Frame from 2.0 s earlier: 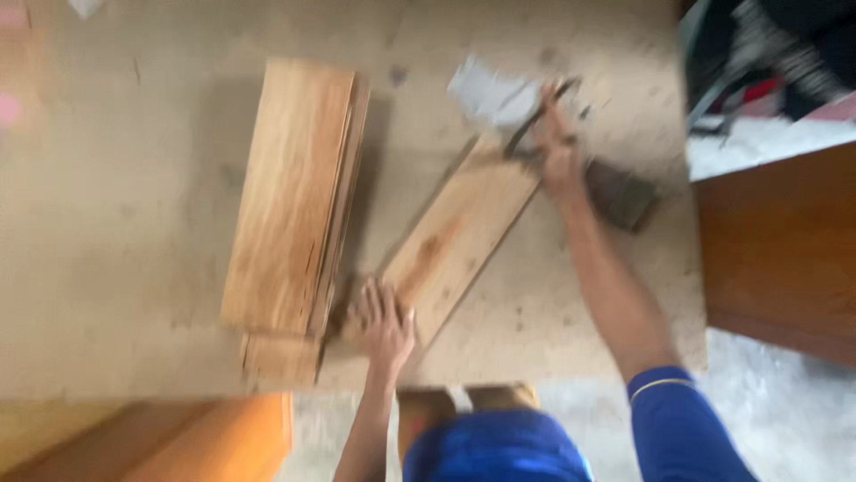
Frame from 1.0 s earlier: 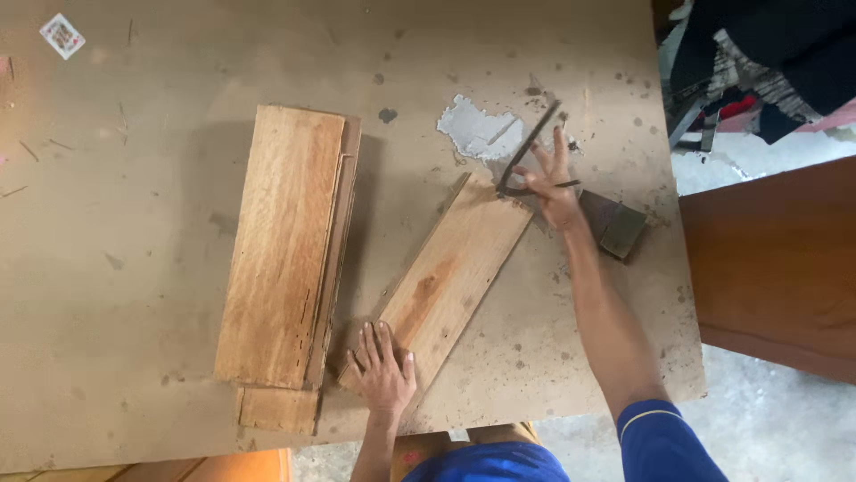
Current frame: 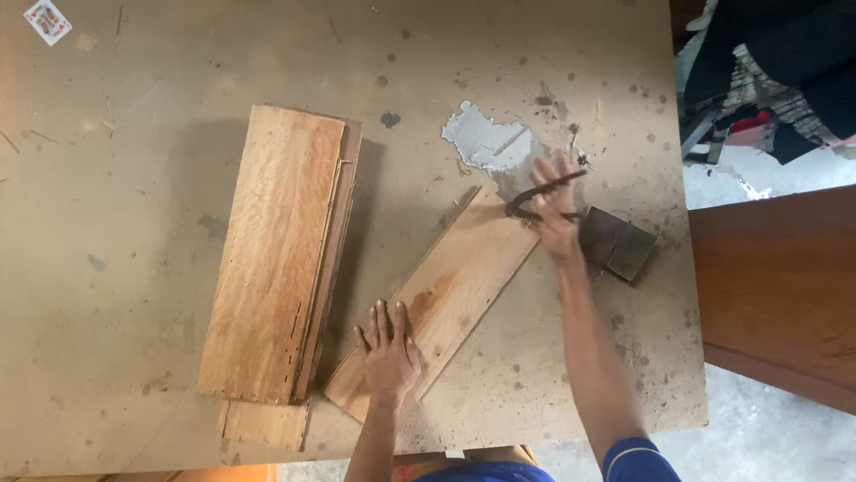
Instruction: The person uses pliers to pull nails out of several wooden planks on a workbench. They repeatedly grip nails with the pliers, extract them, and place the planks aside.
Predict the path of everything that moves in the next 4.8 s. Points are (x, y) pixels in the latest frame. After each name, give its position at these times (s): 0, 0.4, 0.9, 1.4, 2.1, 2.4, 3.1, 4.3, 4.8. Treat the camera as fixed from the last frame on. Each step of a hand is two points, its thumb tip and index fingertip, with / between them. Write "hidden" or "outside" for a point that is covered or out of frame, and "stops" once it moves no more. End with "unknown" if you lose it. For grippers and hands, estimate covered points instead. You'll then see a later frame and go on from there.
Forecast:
dark metal pincer pliers: (542, 199) (549, 190) (543, 198) (550, 187) (540, 183) (519, 167) (525, 148) (498, 339) (592, 362)
left hand: (410, 337)/(399, 304) (409, 337)/(397, 303) (406, 337)/(400, 302) (407, 336)/(400, 302) (431, 304)/(409, 279) (436, 302)/(415, 274) (437, 305)/(414, 276) (332, 353)/(341, 355) (194, 361)/(198, 354)
right hand: (532, 195)/(560, 149) (546, 215)/(580, 142) (529, 196)/(552, 142) (556, 215)/(563, 149) (532, 181)/(533, 173) (508, 167)/(505, 163) (516, 130)/(513, 131) (518, 340)/(519, 281) (608, 347)/(621, 343)

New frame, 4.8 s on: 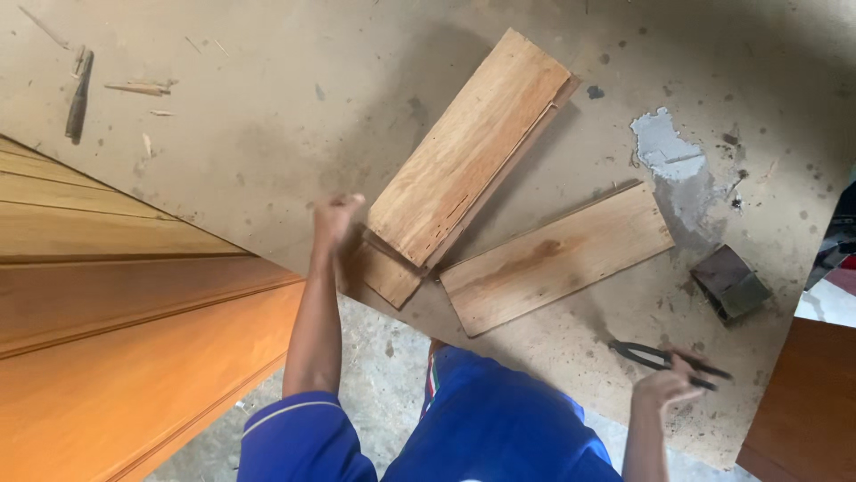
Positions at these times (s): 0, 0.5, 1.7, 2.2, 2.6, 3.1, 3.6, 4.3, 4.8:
dark metal pincer pliers: (663, 361) (652, 361) (651, 396) (561, 379) outside (620, 423) (637, 403) (616, 409) (598, 389)
light wooden plank with dark knot: (559, 258) (559, 258) (580, 266) (564, 274) (590, 275) (642, 227) (649, 217) (661, 241) (645, 235)
left hand: (363, 198)/(362, 196) (363, 209)/(362, 206) (492, 312)/(476, 324) (517, 358)/(490, 342) (523, 316)/(522, 321) (608, 247)/(593, 250) (630, 233)/(625, 236) (649, 266)/(634, 265) (619, 271)/(607, 265)
right hand: (684, 356)/(702, 356) (679, 357)/(690, 356) (702, 415)/(656, 389) (561, 382)/(553, 380) outside/(629, 481) (609, 469)/(610, 381) (643, 450)/(636, 357) (625, 457)/(612, 364) (607, 380)/(587, 357)

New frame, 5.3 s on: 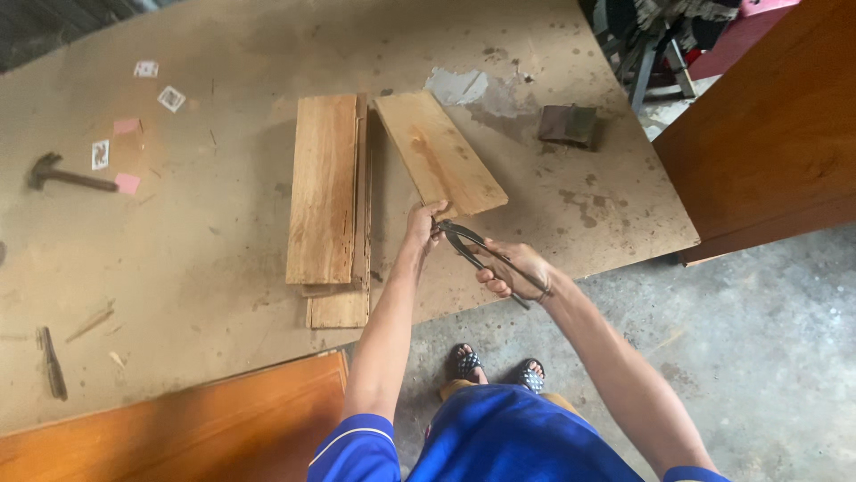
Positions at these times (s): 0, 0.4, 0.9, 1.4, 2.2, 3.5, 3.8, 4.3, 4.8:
dark metal pincer pliers: (487, 256) (477, 292) (485, 271) (536, 245) (474, 273) (522, 247) (535, 211) (528, 260) (520, 234)
light wooden plank with dark knot: (437, 154) (439, 175) (464, 139) (456, 164) (436, 178) (438, 197) (435, 182) (441, 154) (439, 148)
left hand: (448, 203)/(442, 207) (443, 206)/(441, 215) (465, 163)/(473, 163) (477, 195)/(483, 205) (438, 193)/(447, 211) (464, 268)/(463, 272) (444, 244)/(450, 249) (444, 190)/(437, 209) (445, 182)/(440, 200)
right hand: (487, 240)/(467, 250) (479, 275)/(464, 283) (491, 264)/(479, 256) (539, 263)/(524, 237) (471, 276)/(461, 277) (519, 247)/(519, 232) (532, 214)/(524, 196) (529, 269)/(506, 240) (546, 255)/(487, 222)

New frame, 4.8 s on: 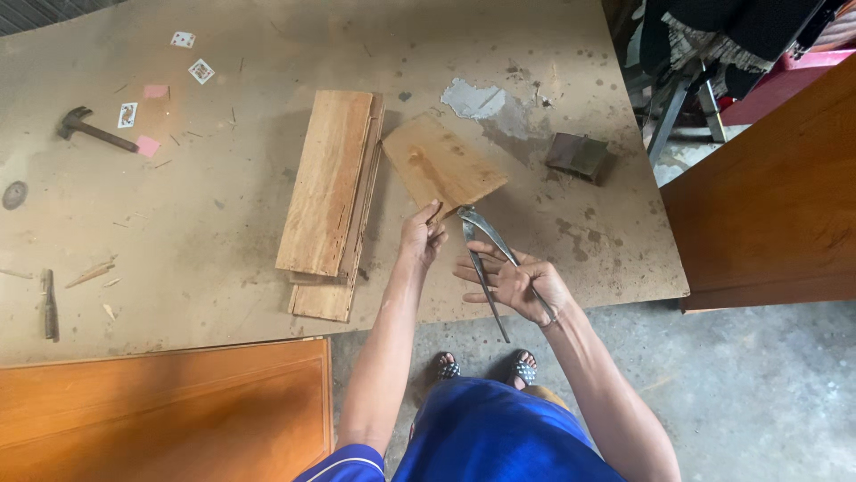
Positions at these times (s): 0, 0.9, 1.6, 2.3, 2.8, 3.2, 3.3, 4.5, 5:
dark metal pincer pliers: (499, 265) (507, 273) (522, 254) (491, 305) (453, 338) (472, 332) (460, 330) (538, 330) (567, 298)
light wooden plank with dark knot: (443, 163) (444, 175) (452, 162) (458, 198) stops
light wooden plank with orange grain: (326, 181) (326, 181) (326, 181) (326, 181) (326, 181) (326, 181) (326, 181) (365, 175) (458, 205)
left hand: (441, 198)/(433, 215) (445, 214)/(441, 223) (461, 184)/(469, 201) (429, 229)/(453, 233) (405, 282)/(403, 293) (296, 294)/(305, 296) (283, 286)/(299, 286) (351, 262)/(354, 268) (453, 291)/(456, 299)
right hand: (519, 291)/(471, 246) (500, 262)/(487, 263) (506, 261)/(508, 227) (476, 313)/(471, 318) (441, 351)/(431, 327) (465, 343)/(461, 309) (453, 339)/(448, 304) (536, 350)/(541, 321) (572, 331)/(566, 292)

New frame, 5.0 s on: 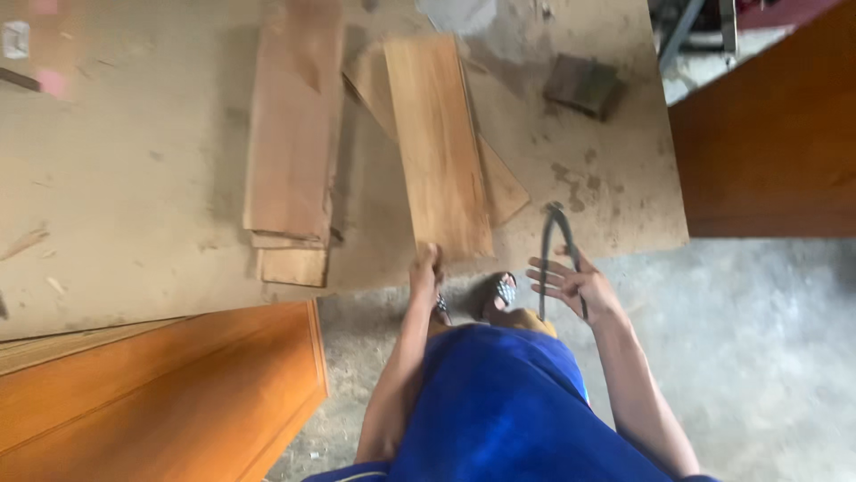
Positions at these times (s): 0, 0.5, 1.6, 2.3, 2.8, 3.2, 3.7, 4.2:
dark metal pincer pliers: (559, 257) (524, 251) (512, 251) (510, 246) (516, 241) (512, 236) (510, 222) (488, 206)
light wooden plank with orange grain: (437, 147) (440, 128) (437, 121) stops
left hand: (435, 244)/(439, 251) (427, 230)/(422, 241) (502, 245)/(510, 259) (504, 233)/(507, 254) (508, 233)/(517, 245) (503, 229)/(507, 245) (509, 228)/(510, 233) (457, 246)/(462, 247)
right hand: (563, 293)/(559, 250) (543, 270)/(514, 252) (524, 265)/(510, 247) (494, 254)/(493, 241) (515, 240)/(516, 223) (513, 223)/(513, 234) (491, 250)/(506, 188) (486, 196)/(484, 187)

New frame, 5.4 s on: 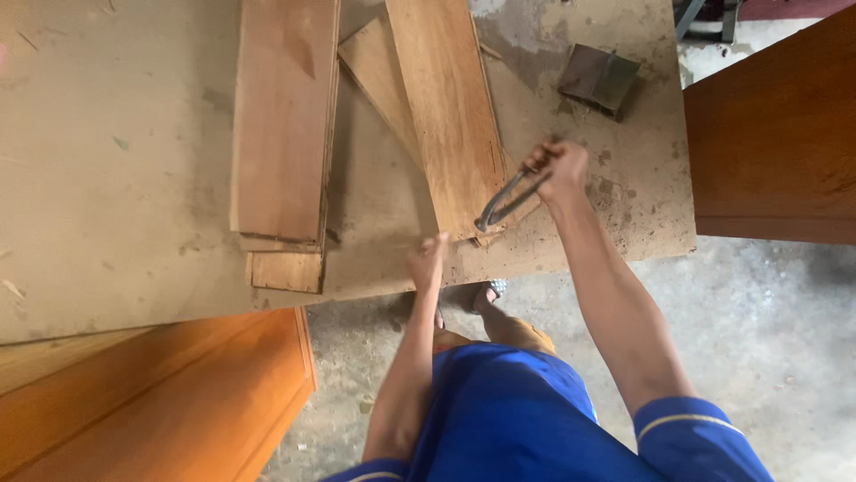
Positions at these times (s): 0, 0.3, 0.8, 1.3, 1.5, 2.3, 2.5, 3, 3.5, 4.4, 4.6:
dark metal pincer pliers: (518, 191) (524, 210) (509, 211) (496, 214) (492, 228) (504, 204) (533, 176) (508, 220) (514, 247) (482, 231) (481, 235)
left hand: (449, 237)/(437, 240) (464, 239)/(467, 248) (428, 268)/(424, 280) (435, 256)/(432, 271) (448, 239)/(439, 247) (449, 245)/(449, 250) (451, 244)/(449, 252) (452, 230)/(461, 247) (465, 243)/(476, 253) (444, 248)/(453, 250) (449, 242)/(457, 247)
right hand: (550, 143)/(546, 143) (563, 173)/(556, 168) (518, 205)/(544, 144) (502, 220)/(525, 156) (489, 242)/(496, 208) (522, 174)/(520, 179) (551, 156)/(556, 157) (540, 209)/(548, 196) (543, 245)/(552, 217) (483, 258)/(506, 178) (481, 263)/(510, 186)

